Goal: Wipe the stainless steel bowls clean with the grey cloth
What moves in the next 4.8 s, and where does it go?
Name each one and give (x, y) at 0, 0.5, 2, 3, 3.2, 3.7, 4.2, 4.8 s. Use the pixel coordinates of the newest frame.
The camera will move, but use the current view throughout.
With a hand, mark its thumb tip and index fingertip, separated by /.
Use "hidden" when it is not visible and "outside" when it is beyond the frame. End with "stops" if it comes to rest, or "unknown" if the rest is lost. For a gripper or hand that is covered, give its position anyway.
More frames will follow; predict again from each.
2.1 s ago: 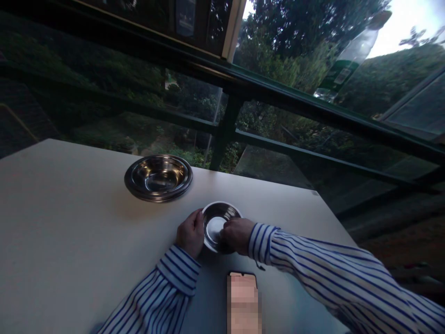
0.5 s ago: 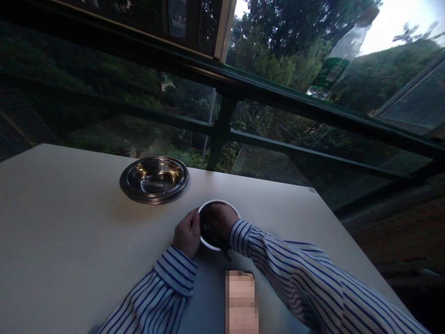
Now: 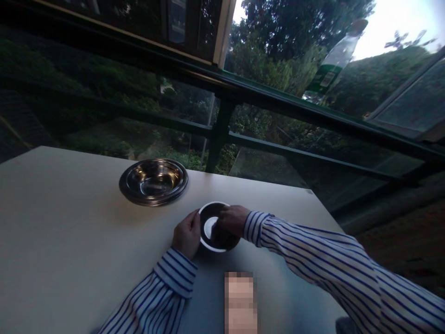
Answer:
grey cloth: (221, 232) (220, 230) (247, 239) (245, 237) (234, 244) (222, 245) (214, 248) (206, 249)
left hand: (199, 214)/(203, 210) (199, 213)/(202, 209) (204, 215)/(199, 208) (202, 234)/(200, 242) (197, 236)/(197, 238) (203, 236)/(204, 240) (205, 238)/(205, 247) (203, 239)/(204, 248)
right hand: (222, 227)/(219, 231) (224, 226)/(220, 227) (248, 226)/(245, 214) (251, 247)/(241, 233) (242, 251)/(231, 240) (229, 256)/(220, 247) (216, 259)/(213, 255) (212, 265)/(208, 257)

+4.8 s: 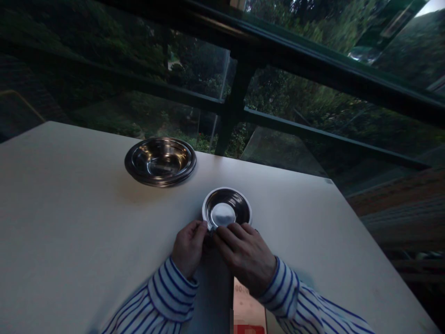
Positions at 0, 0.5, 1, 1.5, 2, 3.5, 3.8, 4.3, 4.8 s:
grey cloth: (213, 233) (225, 237) (233, 236) (226, 237) (242, 233) (242, 234) (246, 228) (242, 234) (243, 230)
left hand: (211, 223)/(212, 231) (210, 222)/(211, 233) (210, 221)/(210, 232) (208, 222)/(209, 231) (209, 222)/(209, 231) (207, 217)/(203, 208) stops
right hand: (220, 250)/(215, 241) (227, 250)/(222, 244) (235, 252)/(228, 240) (235, 254)/(228, 239) (246, 249)/(238, 235) (251, 250)/(241, 236) (254, 244)/(245, 230) stops

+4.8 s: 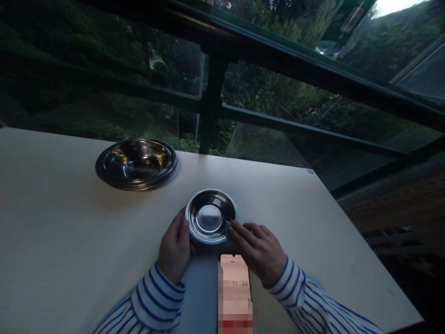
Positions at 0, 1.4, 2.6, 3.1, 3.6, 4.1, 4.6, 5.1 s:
small stainless steel bowl: (211, 217) (212, 217) (214, 218) (215, 218) (220, 222) (221, 222) (224, 226) (222, 226)
grey cloth: (229, 227) (232, 201) (225, 194) (204, 194) (220, 194) (209, 198) (225, 199) (202, 206)
left hand: (189, 219)/(187, 208) (189, 218)/(188, 208) (193, 217)/(194, 210) (194, 216)/(196, 207) (197, 218)/(202, 208) (200, 219)/(204, 209) (202, 220)/(209, 208) (200, 219)/(205, 207)
right hand: (239, 242)/(228, 229) (242, 211)/(230, 202) (232, 200)/(223, 197) (207, 200)/(202, 197) (226, 201)/(217, 195) (214, 206)/(205, 200) (228, 205)/(221, 198) (208, 214)/(199, 207)

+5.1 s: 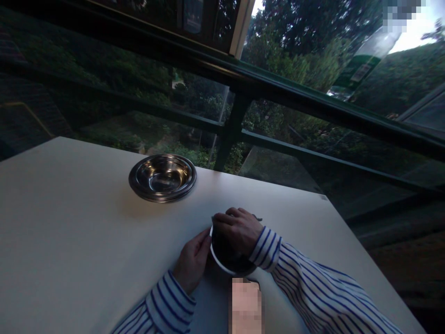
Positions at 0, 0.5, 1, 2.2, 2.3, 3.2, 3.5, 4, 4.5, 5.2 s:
grey cloth: (216, 222) (210, 223) (213, 220) (208, 229) (207, 233) (206, 243) (212, 223) (210, 242) (209, 239) (211, 246)
left hand: (214, 236)/(218, 223) (211, 232)/(215, 223) (210, 233)/(215, 222) (203, 230)/(212, 239) (203, 230)/(212, 237) (202, 229)/(212, 235) (203, 230)/(212, 235) (205, 232)/(212, 241) (208, 234)/(214, 233) (211, 237)/(214, 240)
right hand: (222, 231)/(213, 223) (216, 231)/(208, 222) (216, 233)/(209, 223) (214, 247)/(206, 235) (213, 250)/(204, 237) (212, 259)/(203, 247) (214, 236)/(208, 223) (216, 258)/(207, 247) (215, 257)/(209, 246) (219, 266)/(211, 254)

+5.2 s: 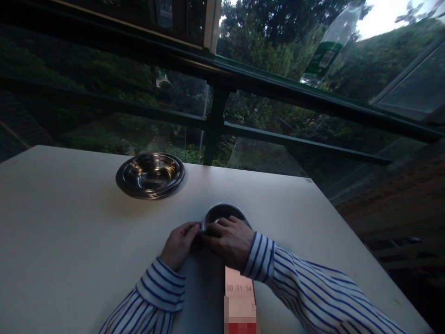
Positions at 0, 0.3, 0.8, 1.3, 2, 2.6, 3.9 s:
grey cloth: (203, 234) (208, 241) (208, 239) (210, 246) (204, 238) (197, 226) (233, 206)
right hand: (212, 250)/(204, 241) (216, 252)/(209, 245) (212, 250)/(208, 241) (213, 263)/(210, 255) (206, 252)/(203, 243) (201, 236)/(196, 226) (234, 210)/(233, 210)

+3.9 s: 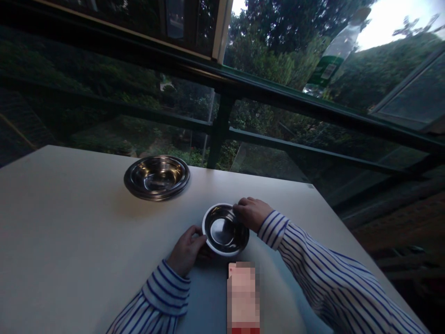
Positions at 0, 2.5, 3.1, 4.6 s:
small stainless steel bowl: (225, 230) (225, 221) (227, 217) (227, 217)
grey cloth: (236, 210) hidden (264, 228) (258, 222)
left hand: (209, 235)/(205, 238) (201, 227)/(199, 221) (197, 224)/(193, 223) (251, 200)/(252, 205)

